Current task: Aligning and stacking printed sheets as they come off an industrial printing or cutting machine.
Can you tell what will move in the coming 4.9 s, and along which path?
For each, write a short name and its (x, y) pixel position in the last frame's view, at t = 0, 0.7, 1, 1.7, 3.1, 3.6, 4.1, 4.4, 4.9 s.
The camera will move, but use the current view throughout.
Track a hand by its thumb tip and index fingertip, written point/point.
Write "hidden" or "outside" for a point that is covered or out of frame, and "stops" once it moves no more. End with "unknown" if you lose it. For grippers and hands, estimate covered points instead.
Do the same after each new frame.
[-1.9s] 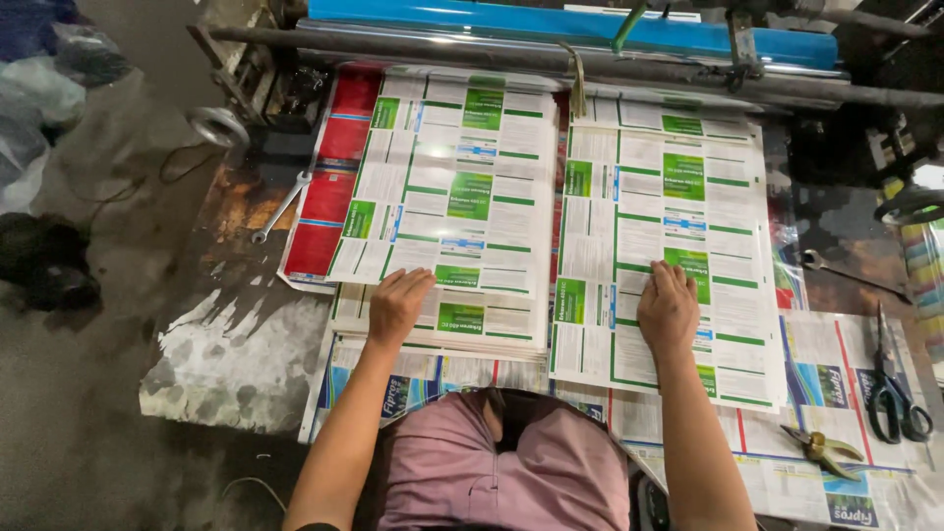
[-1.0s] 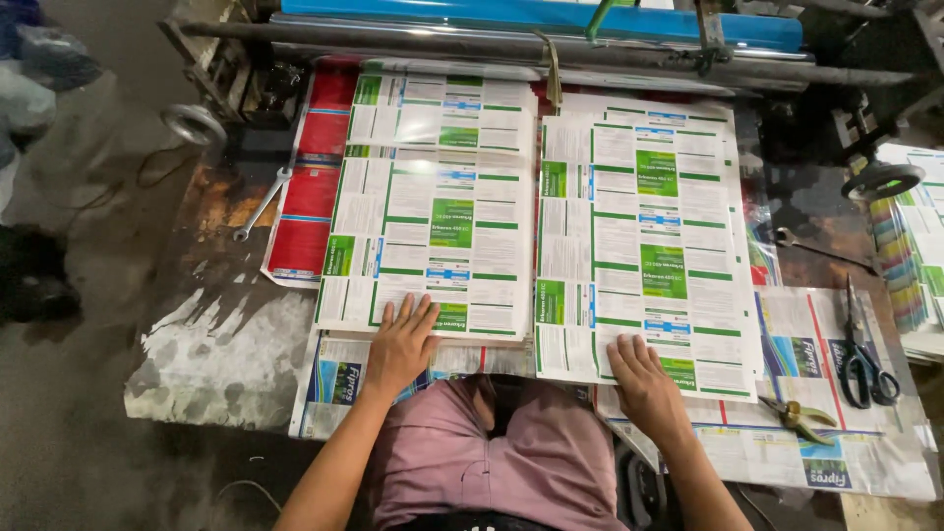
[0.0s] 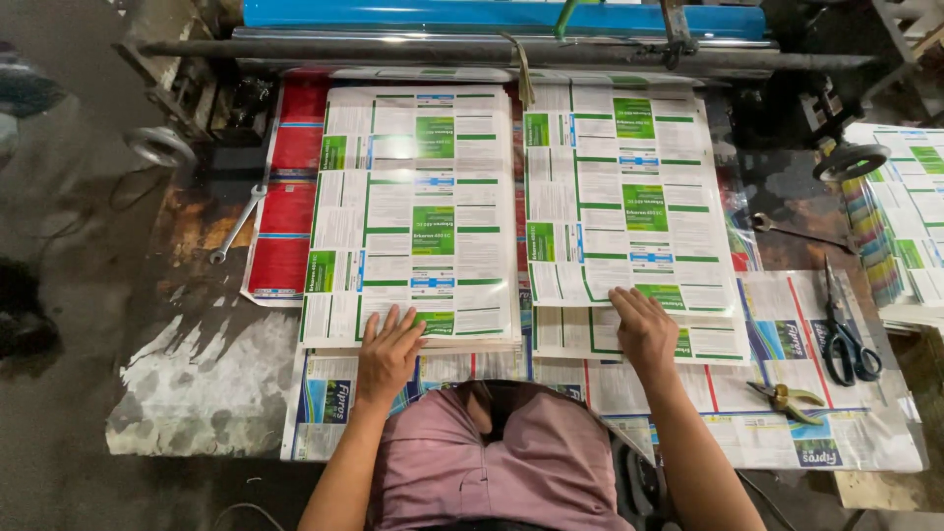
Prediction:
green and white printed sheet: (415, 207) (409, 207) (401, 202) (398, 172) hidden hidden hidden hidden hidden
green and white printed sheet: (624, 189) (615, 145) (613, 122) hidden hidden hidden hidden hidden hidden
green and white printed sheet: (634, 336) (634, 336) (634, 336) (634, 336) (650, 225) (627, 198) (620, 164) (616, 148) hidden
left hand: (429, 338)/(427, 323) (405, 324)/(411, 326) (403, 322)/(414, 317) (403, 276)/(414, 272) (423, 339)/(418, 327) (423, 339)/(416, 328) (418, 336)/(415, 327) (388, 308)/(393, 307) (416, 338)/(428, 332)
right hand: (628, 304)/(608, 294) (624, 258)/(617, 241) (622, 260)/(617, 245) (620, 260)/(616, 249) (644, 353)/(625, 345) (620, 316)/(600, 308) (609, 266)/(598, 245) (610, 272)/(603, 242) (612, 271)/(606, 245)

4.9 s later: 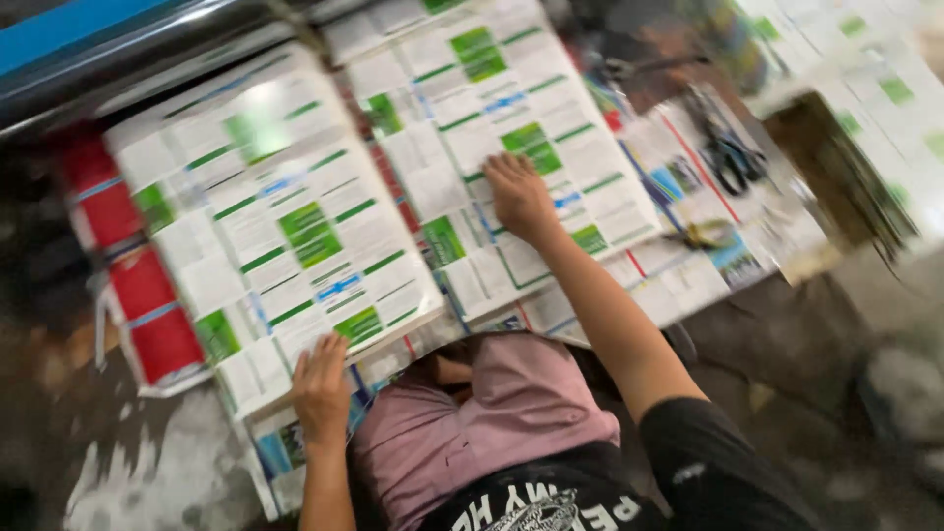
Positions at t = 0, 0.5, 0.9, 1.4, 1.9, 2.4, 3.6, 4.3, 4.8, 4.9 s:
green and white printed sheet: (277, 224) (250, 206) (225, 159) (191, 129) hidden hidden hidden hidden hidden hidden
green and white printed sheet: hidden (173, 299) (173, 299) (173, 299) (173, 299) (173, 299) (195, 260) (164, 190) (115, 161) (110, 146)
green and white printed sheet: (499, 153) (499, 153) (499, 153) (499, 153) (493, 155) (481, 120) (407, 13) hidden hidden hidden
left hand: (334, 353)/(343, 340) (312, 332)/(320, 317) (291, 279)/(287, 254) (353, 371)/(323, 342) (342, 361)/(329, 348) (338, 356)/(331, 343) (322, 351)/(325, 337) (280, 274)/(282, 251) (357, 358)/(342, 334) (349, 356)/(342, 335)
right hand: (497, 187)/(478, 165) (491, 193)/(475, 176) (486, 188)/(473, 174) (525, 317)/(508, 263) (555, 251)/(547, 253) (525, 251)/(504, 248) (479, 190)/(472, 182) (493, 238)/(486, 224) (543, 288)/(526, 266) (538, 294)/(525, 264)

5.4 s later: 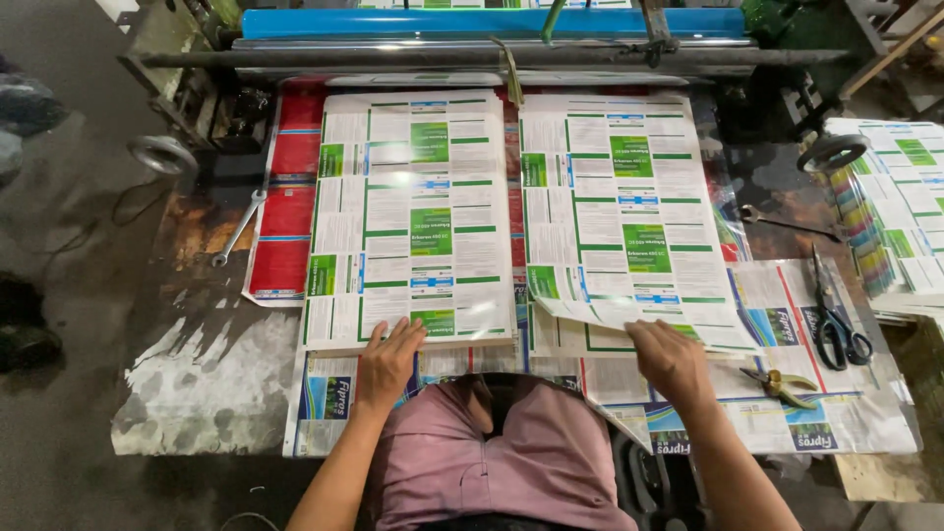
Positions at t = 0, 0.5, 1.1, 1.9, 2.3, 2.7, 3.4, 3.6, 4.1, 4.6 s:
green and white printed sheet: (410, 211) (410, 211) (415, 205) (400, 172) (402, 148) (402, 122) hidden hidden hidden hidden
green and white printed sheet: hidden hidden hidden (406, 214) (406, 214) (406, 214) (406, 214) (406, 214) (406, 214) (394, 198)
green and white printed sheet: (624, 224) (625, 208) (614, 154) (606, 93) hidden hidden hidden hidden hidden hidden
green and white printed sheet: hidden (622, 229) (622, 229) (622, 229) (622, 229) (622, 229) (626, 222) (624, 194) (612, 154) (603, 116)
left hand: (422, 339)/(426, 330) (421, 337)/(424, 333) (418, 333)/(419, 334) (404, 286)/(415, 282) (429, 289)/(432, 271) (435, 344)/(432, 315) (430, 332)/(426, 329) (434, 332)/(427, 329) (430, 329)/(427, 327) (409, 320)/(423, 312)
right hand: (635, 331)/(625, 332) (629, 328)/(609, 320) (616, 260)/(608, 238) (620, 260)/(614, 245) (603, 317)/(605, 297) (595, 380)/(605, 330) (632, 350)/(611, 338) (628, 311)/(609, 302) (610, 256)/(602, 236) (608, 259)/(602, 239)

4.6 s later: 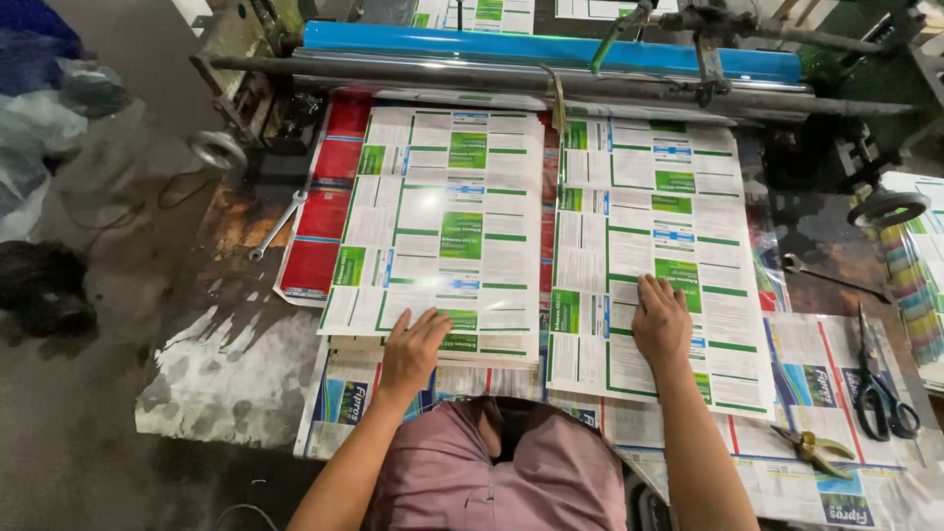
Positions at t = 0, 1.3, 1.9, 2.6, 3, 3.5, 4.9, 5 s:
green and white printed sheet: (443, 215) (456, 128) hidden hidden hidden hidden hidden hidden
green and white printed sheet: (450, 347) (450, 347) (450, 347) (450, 347) (450, 347) (450, 221) (465, 131) (466, 123)
green and white printed sheet: (655, 283) (653, 273) (642, 274) (660, 239) (664, 186) (660, 169) hidden hidden
green and white printed sheet: hidden hidden (637, 383) (637, 383) (637, 383) (637, 383) (663, 272) (669, 275)
left hand: (435, 333)/(450, 326) (457, 359)/(459, 330) (457, 354)/(460, 330) (455, 356)/(460, 332) (453, 350)/(458, 330) (450, 328)/(455, 322) (447, 356)/(451, 331) (447, 356)/(451, 332)
right hand: (642, 297)/(638, 276) (646, 391)/(636, 383) (682, 377)/(671, 372) (647, 365)/(630, 349) (649, 299)/(638, 275) (652, 298)/(649, 276) (681, 371)/(678, 371) (693, 374)/(686, 374)

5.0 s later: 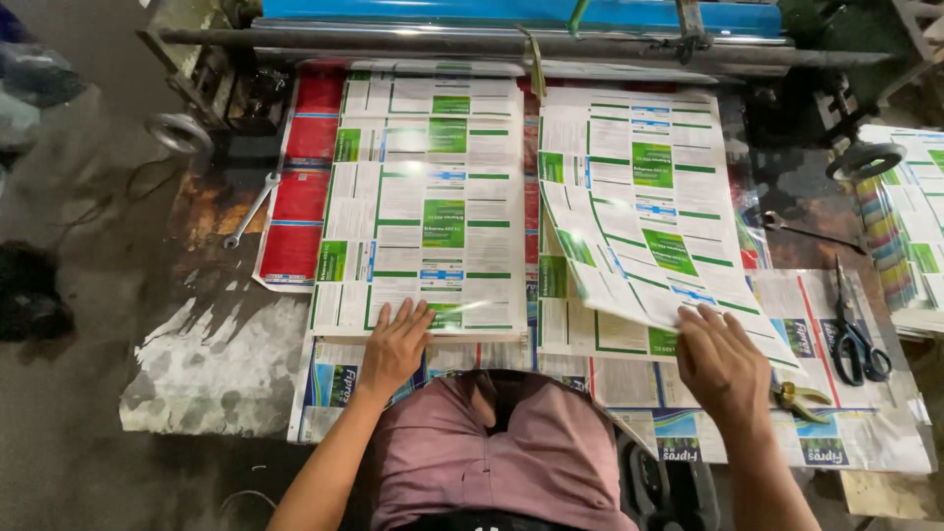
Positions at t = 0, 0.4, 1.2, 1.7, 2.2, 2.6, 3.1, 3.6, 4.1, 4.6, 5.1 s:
green and white printed sheet: (425, 207) (425, 207) (420, 205) (421, 188) (425, 144) (430, 116) (435, 79) hidden hidden hidden hidden
green and white printed sheet: hidden hidden (417, 209) (417, 209) (417, 209) (417, 209) (417, 209) (417, 209) (417, 209) (426, 182) (419, 181)
green and white printed sheet: (646, 230) (642, 207) (628, 136) (623, 99) hidden hidden hidden hidden hidden hidden hidden
green and white printed sheet: (605, 333) (605, 333) (605, 333) (605, 333) (605, 333) (605, 333) (605, 333) (641, 229) (642, 182) (637, 134) (634, 103)
left hand: (434, 334)/(436, 310) (437, 336)/(437, 312) (423, 302)/(421, 296) (420, 302)/(432, 295) (430, 247)/(439, 230) (450, 344)/(441, 306) (440, 333)/(438, 307) (443, 334)/(441, 308) (443, 333)/(441, 310) (433, 322)/(431, 316) (419, 305)/(430, 297)
right hand: (675, 330)/(669, 331) (647, 331)/(625, 319) (643, 258)/(634, 232) (640, 259)/(634, 238) (637, 265)/(633, 251) (599, 382)/(613, 331) (621, 359)/(619, 336) (675, 329)/(658, 326) (641, 301)/(626, 300) (641, 253)/(638, 231) (641, 254)/(638, 239)

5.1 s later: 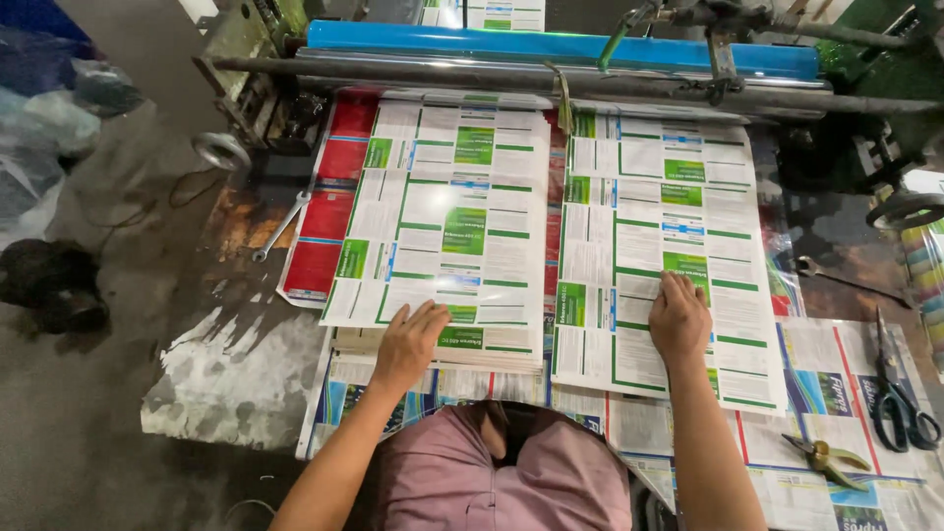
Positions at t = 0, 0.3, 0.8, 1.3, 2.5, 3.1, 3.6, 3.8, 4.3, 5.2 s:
green and white printed sheet: (444, 211) (447, 190) (450, 159) (445, 128) hidden hidden hidden hidden hidden hidden
green and white printed sheet: (450, 344) (450, 344) (450, 344) (450, 344) (452, 218) (450, 208) (456, 178) (459, 161) (477, 137) hidden
green and white printed sheet: (664, 277) (664, 277) (664, 277) (644, 277) (671, 175) (669, 145) hidden hidden hidden hidden
green and white printed sheet: hidden hidden hidden (688, 300) (688, 300) (688, 300) (688, 300) (688, 300) (688, 300) (656, 230)
left hand: (435, 325)/(447, 318) (440, 293)/(454, 286) (467, 319)/(466, 291) (447, 347)/(453, 324) (447, 341)/(442, 341) (437, 325)/(451, 322) (447, 272)/(467, 265) (467, 313)/(476, 297) (461, 354)/(459, 320) (459, 353)/(461, 331)
right hand: (663, 291)/(660, 275) (664, 292)/(659, 281) (617, 383)/(635, 339) (656, 387)/(649, 383) (646, 284)/(640, 269) (653, 286)/(650, 273) (651, 290)/(647, 280) (639, 334)/(637, 321) (629, 416)/(634, 374) (656, 363)/(636, 348)

